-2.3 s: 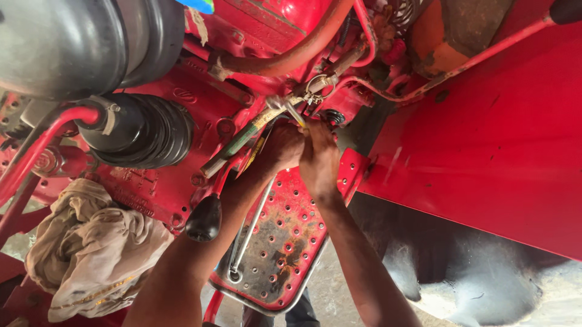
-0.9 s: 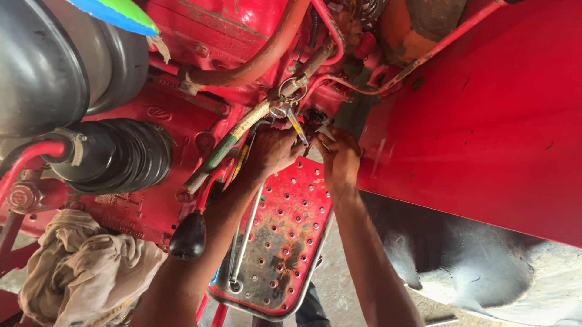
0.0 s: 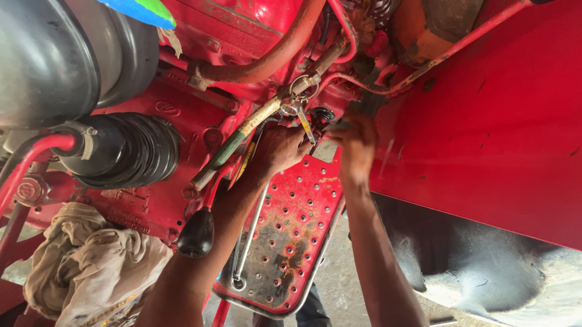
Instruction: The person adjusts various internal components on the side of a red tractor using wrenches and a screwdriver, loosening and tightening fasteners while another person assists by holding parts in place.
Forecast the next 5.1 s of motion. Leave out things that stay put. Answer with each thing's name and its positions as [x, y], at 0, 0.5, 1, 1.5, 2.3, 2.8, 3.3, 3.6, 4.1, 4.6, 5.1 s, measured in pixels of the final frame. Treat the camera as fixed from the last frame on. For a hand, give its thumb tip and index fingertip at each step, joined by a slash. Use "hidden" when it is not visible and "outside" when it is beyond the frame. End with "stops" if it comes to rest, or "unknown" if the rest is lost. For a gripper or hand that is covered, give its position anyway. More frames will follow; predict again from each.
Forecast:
ring spanner with yellow band: [305, 123] [305, 123] [328, 127] [298, 119] [356, 144] [353, 138] [326, 132] [319, 131] [353, 152] [361, 153] [362, 146]
right hand: [351, 128]/[347, 116] [337, 175]/[340, 144] [336, 134]/[327, 127] [303, 129]/[299, 118] [336, 150]/[329, 138] [334, 146]/[327, 133] [327, 145]/[319, 129] [322, 142]/[316, 127] [339, 153]/[336, 145] [347, 155]/[345, 145] [347, 145]/[342, 138]

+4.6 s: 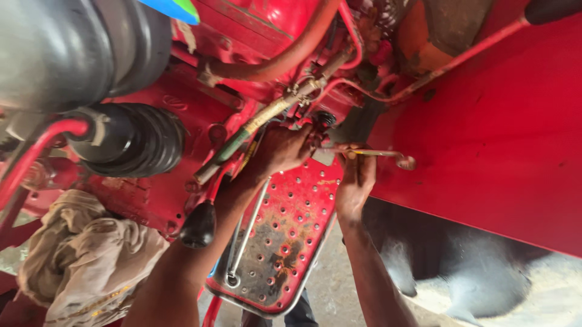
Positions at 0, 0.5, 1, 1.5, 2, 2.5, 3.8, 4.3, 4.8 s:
ring spanner with yellow band: [363, 152] [365, 145] [313, 118] [290, 117] [306, 123] [330, 137] [290, 119] [289, 120] [341, 136]
left hand: [312, 144]/[308, 129] [311, 144]/[310, 124] [307, 141]/[299, 134] [307, 146]/[300, 141] [306, 146]/[298, 138] [308, 142]/[305, 127] [294, 146]/[292, 142] [303, 139]/[301, 127] [312, 142]/[308, 128]
right hand: [350, 153]/[348, 144] [350, 144]/[345, 136] [334, 136]/[322, 120] [307, 129]/[300, 123] [318, 133]/[313, 120] [329, 141]/[325, 131] [308, 135]/[302, 122] [301, 137]/[295, 121] [334, 141]/[333, 131]

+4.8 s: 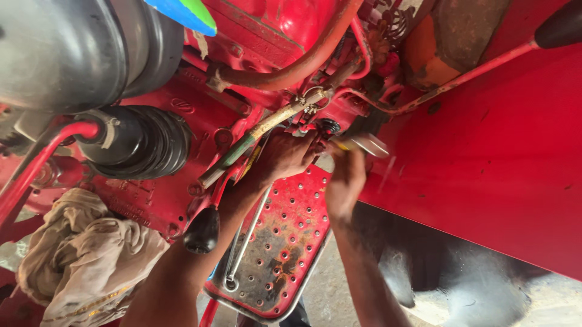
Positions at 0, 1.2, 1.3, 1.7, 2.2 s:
ring spanner with yellow band: [346, 145] [300, 123] [297, 123] [315, 134] [343, 145]
left hand: [316, 149]/[312, 134] [302, 151]/[299, 142] [301, 150]/[297, 145] [311, 150]/[305, 140] [311, 150]/[310, 134]
right hand: [339, 150]/[338, 140] [315, 140]/[311, 129] [314, 137]/[309, 126] [321, 144]/[315, 136] [340, 151]/[338, 137]

